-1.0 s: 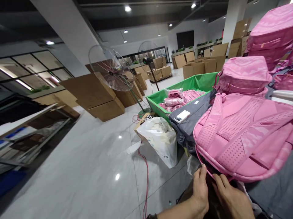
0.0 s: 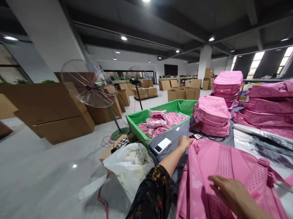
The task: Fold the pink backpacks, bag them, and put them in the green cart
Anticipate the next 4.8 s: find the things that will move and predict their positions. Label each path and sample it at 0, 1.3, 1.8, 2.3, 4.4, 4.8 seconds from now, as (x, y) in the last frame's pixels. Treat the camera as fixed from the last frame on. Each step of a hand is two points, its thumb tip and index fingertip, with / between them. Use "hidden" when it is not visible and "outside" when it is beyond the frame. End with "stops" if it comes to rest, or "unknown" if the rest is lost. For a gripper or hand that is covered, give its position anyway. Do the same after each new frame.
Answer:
pink backpack: (227, 179) (212, 165) (228, 174) (230, 179) (222, 175) (224, 170)
right hand: (211, 174)/(205, 174) (193, 150)/(195, 156) (199, 152)/(197, 151) (257, 161)/(267, 165) (233, 153)/(234, 147) (237, 155)/(237, 149)

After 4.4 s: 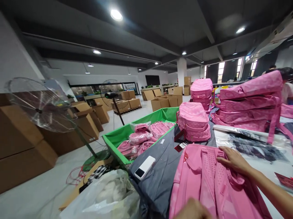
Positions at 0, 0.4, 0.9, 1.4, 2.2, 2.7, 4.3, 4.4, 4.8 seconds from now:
pink backpack: (211, 184) (211, 178) (218, 198) (223, 217) (223, 196) (220, 204) (220, 207) (219, 206) (221, 194)
right hand: (216, 156)/(217, 149) (220, 158)/(219, 151) (229, 177)/(225, 168) (220, 162)/(220, 161) (234, 162)/(230, 157) (225, 193)/(216, 181) (227, 204)/(217, 190) (229, 194)/(219, 179) (239, 155)/(238, 157)

